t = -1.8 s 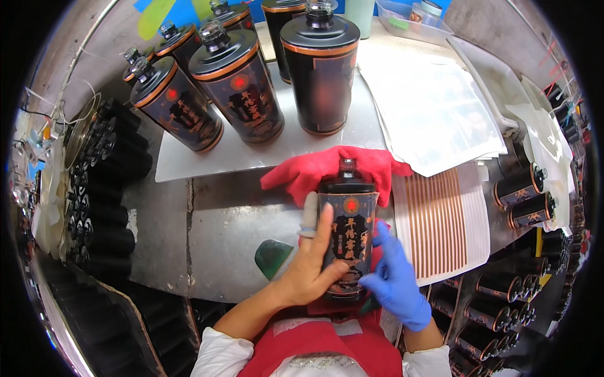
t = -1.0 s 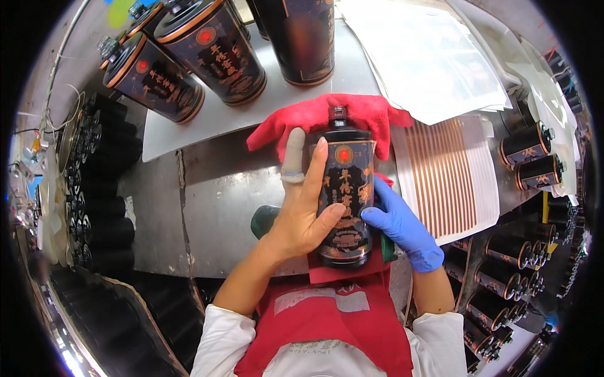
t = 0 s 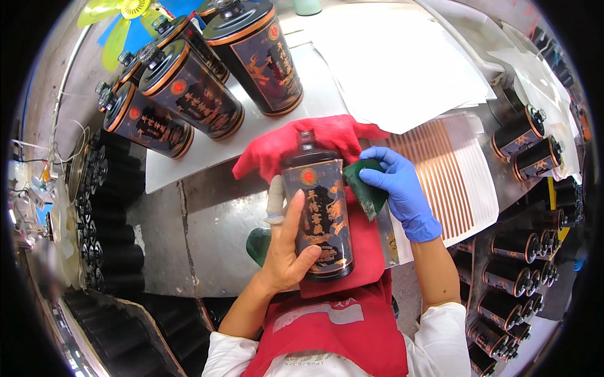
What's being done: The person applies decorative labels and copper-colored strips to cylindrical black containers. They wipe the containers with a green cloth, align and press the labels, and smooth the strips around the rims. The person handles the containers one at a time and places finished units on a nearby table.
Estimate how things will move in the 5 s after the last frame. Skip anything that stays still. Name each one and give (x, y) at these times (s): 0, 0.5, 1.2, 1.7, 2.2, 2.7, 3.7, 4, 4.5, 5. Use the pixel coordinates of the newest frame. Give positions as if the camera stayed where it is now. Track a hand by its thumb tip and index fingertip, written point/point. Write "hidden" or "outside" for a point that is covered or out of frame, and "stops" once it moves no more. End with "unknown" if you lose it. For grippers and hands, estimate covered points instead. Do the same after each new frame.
green scraper: (365, 187) (386, 270) (382, 284) (384, 280) (392, 274) (368, 228) (386, 236) (306, 147) (368, 298) (363, 191)
green scraper: (259, 245) (259, 245) (259, 245) (259, 245) (259, 245) (259, 245) (259, 245) (258, 248) (258, 252) (278, 197)
left hand: (318, 245)/(300, 193) (316, 241)/(306, 191) (330, 245)/(321, 194) (306, 234)/(300, 184) (309, 240)/(289, 181) (312, 230)/(289, 175) (304, 223)/(288, 170) (276, 228)/(262, 196) (261, 245)/(250, 234) (280, 181)/(271, 174)
right hand: (361, 174)/(362, 155) (360, 243)/(359, 242) (355, 258)/(363, 255) (356, 254)/(355, 223) (356, 262)/(344, 228) (343, 178)/(341, 177) (389, 239)/(395, 209) (320, 151)/(304, 125) (355, 300)/(352, 287) (361, 180)/(367, 159)

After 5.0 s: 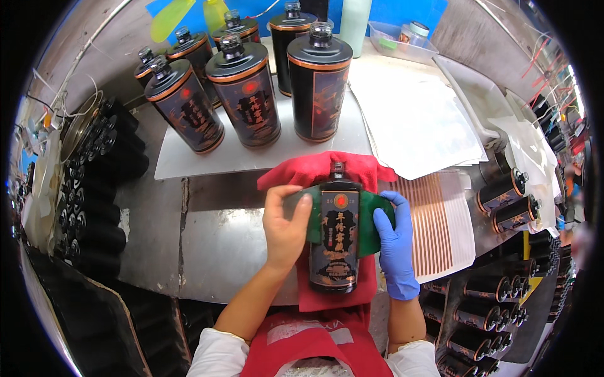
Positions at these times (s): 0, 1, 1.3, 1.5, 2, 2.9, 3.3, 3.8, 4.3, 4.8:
green scraper: (374, 221) (355, 248) (369, 247) (365, 236) (355, 299) (348, 241) (334, 260) (318, 304) (442, 289) (451, 314)
green scraper: (305, 212) (323, 264) (298, 252) (288, 250) (260, 255) stops
copper decal strip: hidden hidden hidden hidden hidden hidden hidden hidden (444, 223) (451, 241)
left hand: (308, 198)/(300, 191) (327, 254)/(313, 239) (297, 244)/(289, 235) (290, 242)/(283, 234) (264, 252)/(253, 236) (312, 281)/(310, 260) (327, 285)/(309, 264) (329, 290)/(290, 249) (342, 287)/(318, 233) (344, 304)/(326, 246)
right hand: (375, 212)/(380, 195) (356, 249)/(366, 226) (372, 243)/(378, 225) (369, 230)/(377, 212) (363, 304)/(368, 296) (360, 253)/(362, 245) (350, 279)/(344, 271) (333, 322)/(322, 311) (457, 263)/(450, 272) (458, 283)/(459, 283)

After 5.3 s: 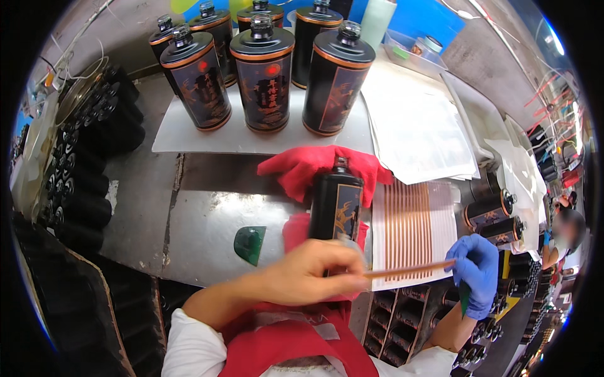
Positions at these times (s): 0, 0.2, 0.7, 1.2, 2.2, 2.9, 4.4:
black bottle with decorative label: (336, 207) (336, 207) (336, 207) (336, 207) (336, 207) (334, 222) (331, 226)
green scraper: (464, 297) (452, 254) (446, 232) (444, 232) (427, 225) (412, 228) (377, 227)
copper decal strip: (411, 270) (382, 215) (380, 196) (380, 198) (363, 198) (349, 199) (335, 192)
left hand: (363, 286)/(355, 285) (316, 212)/(318, 210) (319, 181)/(319, 180) (323, 184)/(319, 183) (328, 217)/(310, 209) (341, 307)/(339, 260) (336, 292)/(344, 260)
right hand: (455, 261)/(456, 258) (448, 217)/(448, 218) (444, 200)/(443, 200) (442, 201)/(440, 204) (422, 197)/(422, 202) (403, 198)/(403, 201) (360, 188)/(363, 192)

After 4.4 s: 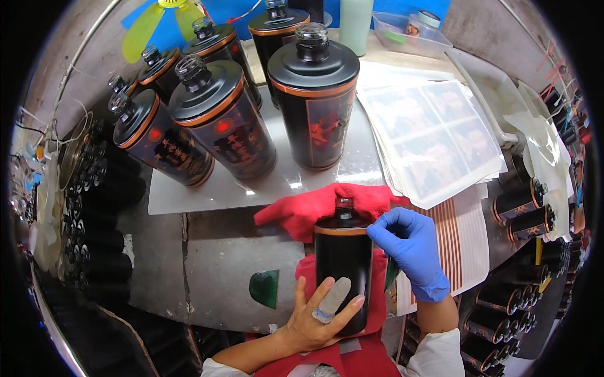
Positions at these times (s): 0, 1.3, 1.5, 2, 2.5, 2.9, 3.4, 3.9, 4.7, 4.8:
black bottle with decorative label: (343, 269) (343, 271) (344, 270) (344, 272) (337, 250) (343, 265) (340, 266) stops
green scraper: (392, 271) (407, 273) (405, 272) (408, 270) (347, 226) (392, 238) (388, 242) (380, 235) (387, 236) (379, 238)
copper decal strip: (343, 231) (349, 231) (350, 231) (341, 228) (326, 217) (345, 220) (343, 220) (336, 220) stops
left hand: (356, 329)/(360, 301) (336, 220)/(301, 178) (345, 222)/(304, 176) (362, 231)/(300, 177) (363, 318)/(359, 284) (342, 328)/(304, 270) (344, 334)/(316, 283) (348, 322)/(352, 299) (347, 345)/(314, 291) (356, 340)/(324, 282)
right hand: (369, 229)/(373, 232) (401, 232)/(394, 244) (397, 232)/(391, 242) (415, 241)/(397, 246) (348, 232)/(351, 201) (395, 228)/(403, 209) (389, 230)/(395, 211) (380, 224)/(388, 202) (389, 227)/(397, 204) (382, 228)/(390, 205)

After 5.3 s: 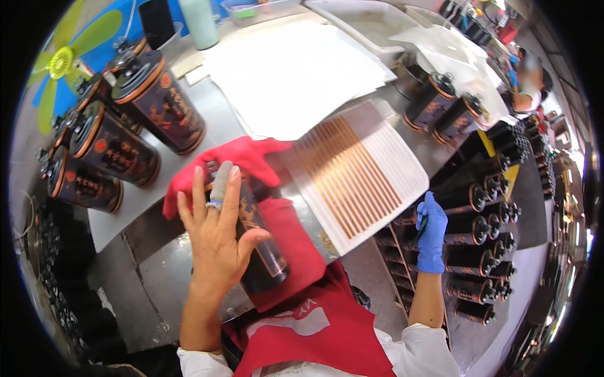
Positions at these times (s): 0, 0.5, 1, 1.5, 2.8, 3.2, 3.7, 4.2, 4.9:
green scraper: (422, 226) (411, 233) (408, 239) (404, 249) (400, 234) (393, 235) (369, 257) (355, 270) (336, 285)
copper decal strip: hidden hidden (380, 331) (319, 264) (324, 252) (321, 248) (299, 268) (293, 273) (282, 283)
left hand: (273, 235)/(230, 173) (255, 269)/(229, 221) (372, 322)/(369, 303) (259, 303)/(256, 304) (269, 284)/(240, 273) (291, 290)/(259, 261) (273, 292)/(219, 253) (288, 281)/(247, 250) (285, 278)/(245, 241)
right hand: (429, 195)/(420, 209) (410, 210)/(407, 210) (384, 309)/(389, 304) (380, 224)/(382, 225) (377, 212)/(379, 214) (372, 211)/(374, 213) (341, 238)/(345, 236) (324, 249)/(327, 247) (300, 266)/(303, 263)

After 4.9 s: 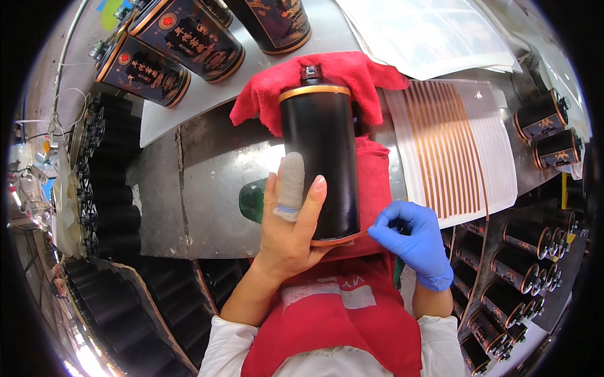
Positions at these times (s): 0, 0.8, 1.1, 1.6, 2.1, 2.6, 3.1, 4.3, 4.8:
black bottle with decorative label: (320, 158) (322, 160) (319, 162) (323, 161) (326, 168) (293, 183) stops
green scraper: (399, 269) (384, 273) (397, 261) (388, 265) (386, 264) hidden hidden hidden hidden
copper decal strip: (315, 90) (314, 90) (311, 91) (316, 90) (323, 95) (288, 112) (288, 112) hidden hidden
copper decal strip: (340, 240) (341, 237) (330, 240) (325, 236) (326, 233) (317, 228) hidden hidden hidden
left hand: (348, 237)/(322, 177) (359, 239)/(333, 173) (348, 247)/(307, 177) (338, 233)/(302, 166) (341, 234)/(301, 171) (267, 251)/(218, 221) outside outside outside
right hand: (371, 229)/(375, 227) (358, 234)/(364, 232) (372, 222)/(377, 220) (357, 225)/(362, 224) (355, 223)/(359, 224) (348, 235)/(354, 233) (254, 307)/(255, 306) (208, 345)/(216, 346) (216, 346)/(223, 347)

